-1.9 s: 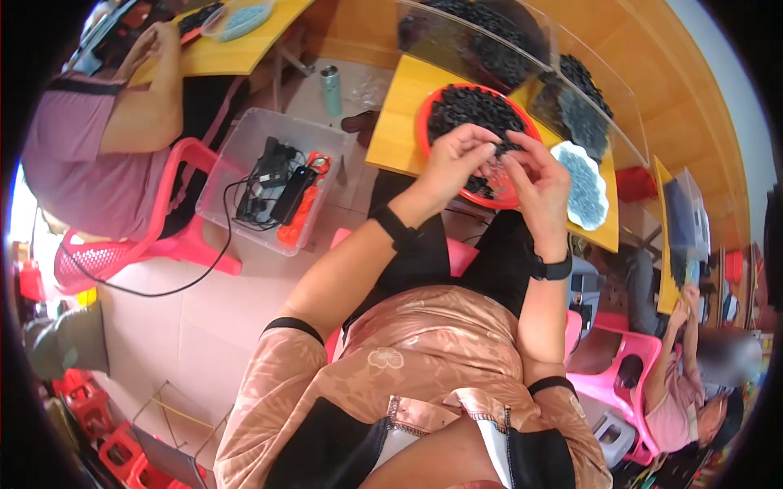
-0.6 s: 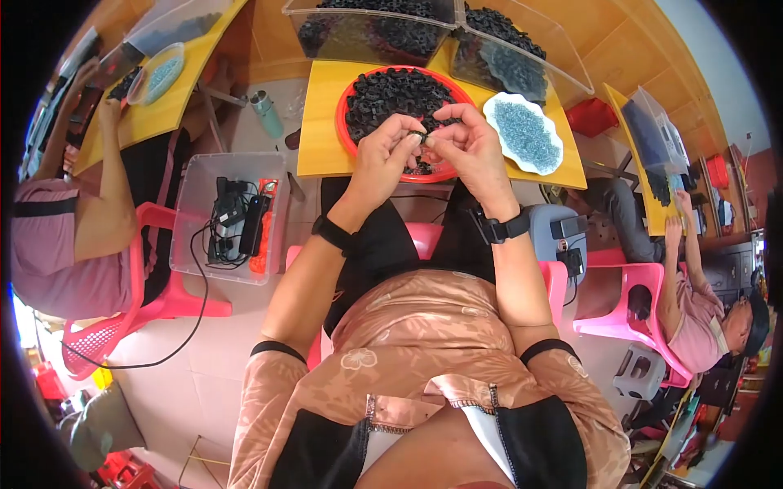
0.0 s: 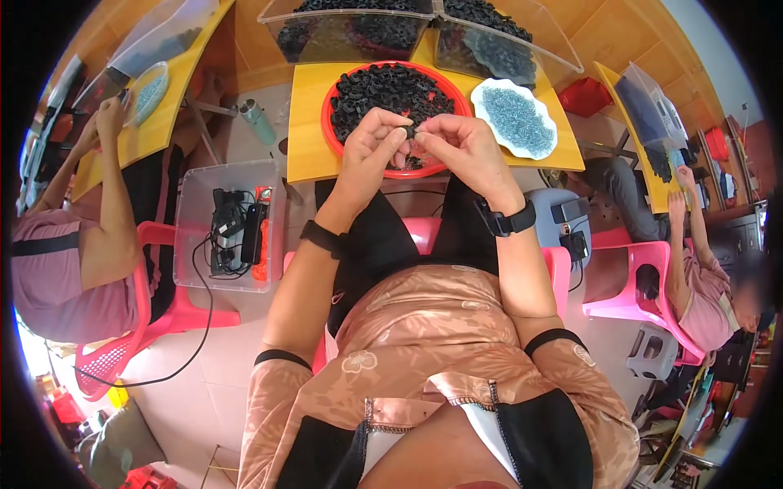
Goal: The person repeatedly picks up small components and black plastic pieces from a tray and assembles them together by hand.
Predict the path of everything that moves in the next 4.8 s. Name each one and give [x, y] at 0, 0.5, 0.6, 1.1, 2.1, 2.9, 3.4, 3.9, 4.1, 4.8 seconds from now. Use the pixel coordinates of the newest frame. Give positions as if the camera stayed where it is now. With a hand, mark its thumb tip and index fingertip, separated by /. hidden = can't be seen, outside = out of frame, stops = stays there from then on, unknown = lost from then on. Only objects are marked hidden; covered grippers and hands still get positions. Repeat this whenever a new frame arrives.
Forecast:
small black plastic piece: hidden hidden hidden hidden hidden hidden hidden [409, 101] [389, 114] [379, 114]
left hand: [403, 132]/[407, 125] [405, 133]/[409, 126] [401, 130]/[405, 123] [407, 138]/[414, 129] [411, 138]/[415, 132] [333, 111]/[340, 107] [331, 110]/[337, 109] [361, 113]/[361, 106] [388, 120]/[387, 109] [370, 115]/[376, 110]
right hand: [424, 136]/[420, 139] [421, 136]/[418, 141] [420, 134]/[417, 139] [427, 133]/[423, 136] [430, 136]/[421, 139] [492, 56]/[487, 60] [403, 99]/[399, 90] [419, 105]/[417, 97] [401, 118]/[395, 104] [440, 135]/[443, 131]

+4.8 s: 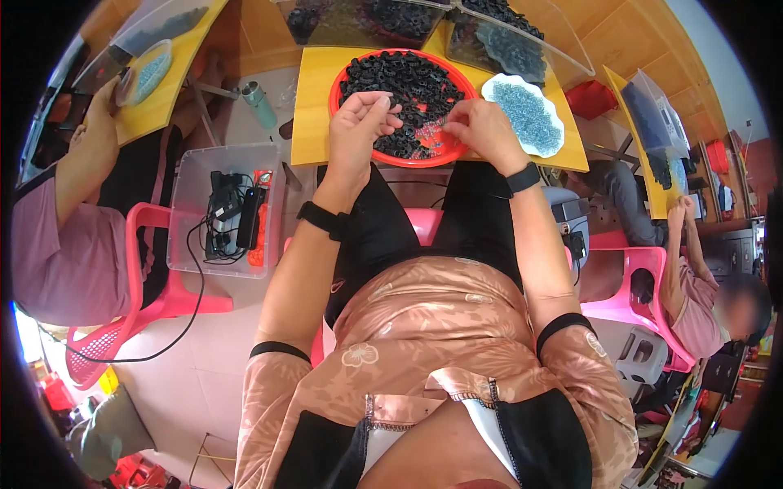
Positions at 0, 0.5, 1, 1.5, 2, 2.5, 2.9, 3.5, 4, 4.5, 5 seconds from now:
small black plastic piece: [391, 100] [404, 107] [413, 116] [374, 92] [382, 95] [391, 100] [409, 106] [414, 113] [417, 116] stops
left hand: [383, 100]/[388, 96] [396, 105]/[403, 99] [406, 111]/[418, 107] [361, 89]/[376, 81] [368, 91]/[382, 83] [379, 96]/[390, 87] [396, 103]/[405, 98] [404, 107]/[411, 104] [407, 112]/[412, 109] [408, 114]/[412, 113] [411, 116]/[414, 116]
right hand: [451, 126]/[454, 122] [424, 105]/[420, 98] [422, 116]/[421, 100] [427, 138]/[431, 133] [426, 128]/[422, 116] [433, 114]/[422, 104] [433, 110]/[427, 93] [431, 114]/[427, 93] [430, 117]/[427, 95] [428, 117]/[428, 95] [430, 120]/[433, 90]

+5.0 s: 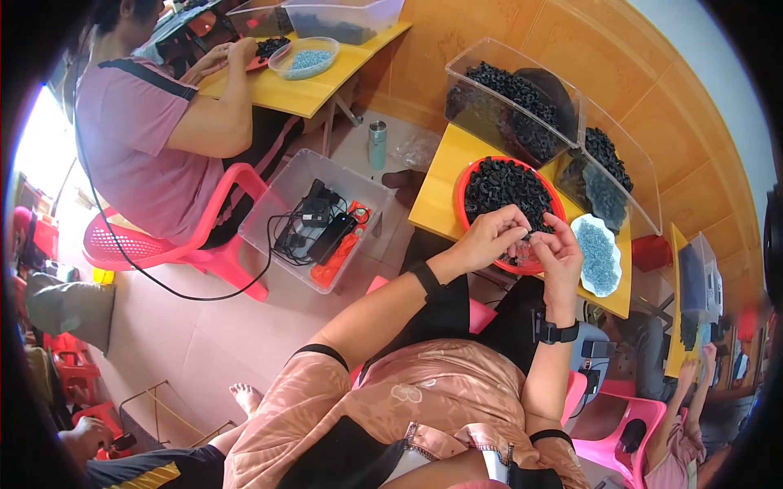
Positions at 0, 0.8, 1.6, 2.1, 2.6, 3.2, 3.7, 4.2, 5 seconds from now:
small black plastic piece: [529, 235] [533, 235] [531, 241] [531, 242] [533, 241] [539, 246] [644, 166] hidden hidden
left hand: [524, 229]/[525, 230] [526, 234]/[529, 233] [529, 237]/[533, 235] [528, 237]/[532, 237] [529, 235]/[534, 235] [533, 247]/[536, 245] [534, 258]/[536, 242] [537, 268]/[533, 266] [539, 266]/[537, 260]
right hand: [536, 239]/[546, 216] [536, 242]/[544, 233] [536, 246]/[531, 244] [537, 247]/[532, 245] [541, 246]/[533, 246] [544, 254]/[536, 256] [635, 190]/[628, 189] [537, 176]/[538, 171] [526, 174]/[528, 172]

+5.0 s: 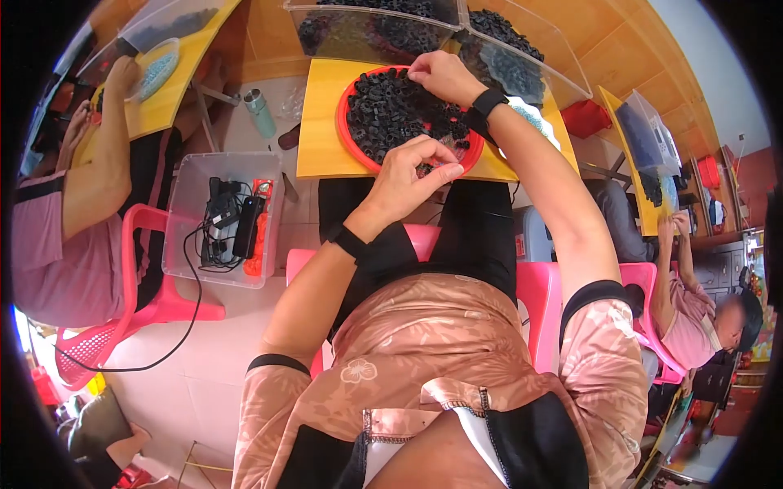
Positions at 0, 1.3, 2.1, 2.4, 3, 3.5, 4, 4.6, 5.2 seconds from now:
small black plastic piece: [407, 76] [408, 121] [411, 121] [410, 122] [413, 127] [421, 122] [421, 122] [420, 126] [407, 121]
left hand: [455, 169]/[450, 163] [405, 124]/[408, 112] [403, 123]/[409, 114] [408, 126]/[414, 110] [406, 126]/[412, 111] [415, 134]/[413, 109] [413, 133]/[410, 112] [409, 128]/[412, 117] [400, 123]/[405, 109]
right hand: [410, 76]/[412, 73] [442, 162]/[440, 153] [432, 117]/[432, 115] [424, 126]/[422, 126] [427, 134]/[422, 126] [436, 133]/[430, 119] [437, 132]/[434, 116] [460, 126]/[460, 111] [432, 166]/[434, 157]

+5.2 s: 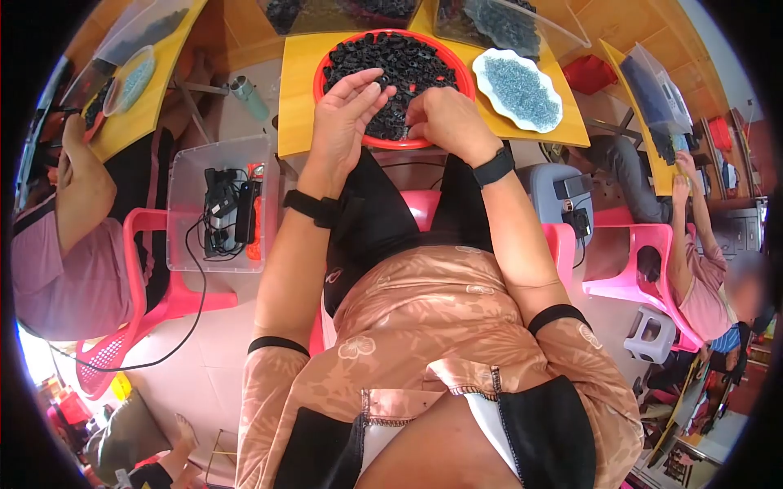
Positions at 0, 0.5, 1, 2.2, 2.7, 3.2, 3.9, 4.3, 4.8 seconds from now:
small black plastic piece: [382, 83] [402, 92] [395, 89] [403, 98] [405, 98] [406, 97] [427, 114] [425, 111] [411, 103]
left hand: [373, 87]/[378, 72] [387, 92]/[394, 81] [384, 90]/[391, 85] [396, 99]/[399, 86] [397, 99]/[399, 89] [402, 104]/[401, 94] [419, 118]/[420, 110] [417, 105]/[424, 100] [400, 97]/[409, 92]
right hand: [417, 128]/[419, 119] [412, 76]/[401, 69] [405, 87]/[400, 73] [414, 98]/[412, 95] [416, 100]/[413, 99] [416, 100]/[412, 101] [442, 118]/[440, 119] [439, 115]/[432, 115] [419, 115]/[419, 106]

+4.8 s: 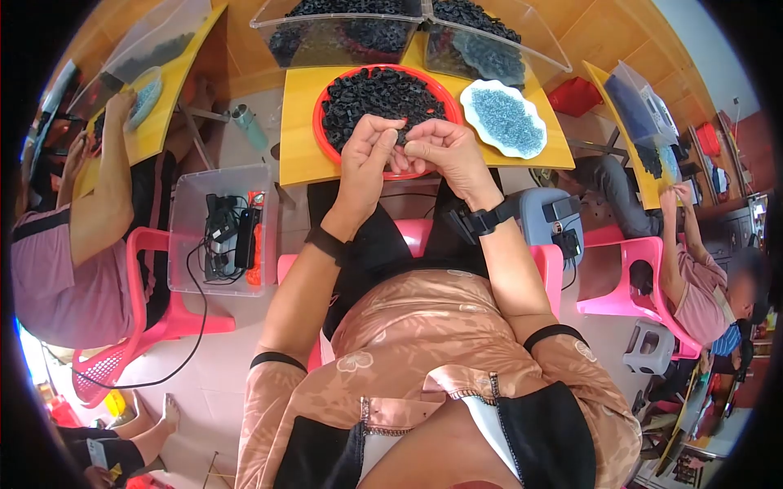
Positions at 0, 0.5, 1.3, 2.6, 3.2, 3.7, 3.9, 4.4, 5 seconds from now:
left hand: [393, 131]/[401, 127] [382, 126]/[389, 125] [388, 131]/[390, 127] [378, 127]/[394, 124] [364, 117]/[372, 113] [353, 114]/[360, 112] stops
right hand: [410, 147]/[410, 139] [398, 144]/[396, 146] [406, 139]/[401, 147] [416, 133]/[404, 139] [455, 64]/[448, 75] [406, 172]/[401, 161] [356, 358]/[328, 327] [326, 437]/[334, 448] [286, 365]/[355, 399]

